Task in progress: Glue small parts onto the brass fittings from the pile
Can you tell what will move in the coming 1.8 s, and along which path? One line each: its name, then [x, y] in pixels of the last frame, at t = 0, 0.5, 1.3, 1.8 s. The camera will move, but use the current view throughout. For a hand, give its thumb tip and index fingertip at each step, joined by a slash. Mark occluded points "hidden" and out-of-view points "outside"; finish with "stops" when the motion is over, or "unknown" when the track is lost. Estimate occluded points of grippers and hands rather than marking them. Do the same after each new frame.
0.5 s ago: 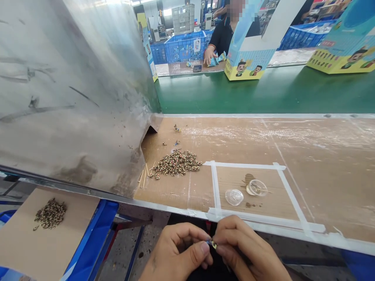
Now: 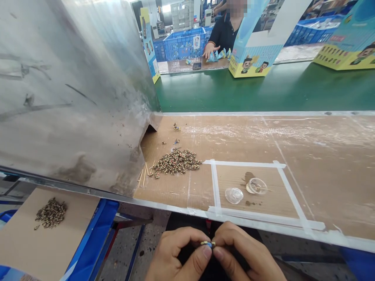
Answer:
right hand: [217, 247]/[217, 257] [217, 250]/[212, 256] [219, 255]/[210, 264] [219, 255]/[210, 262]

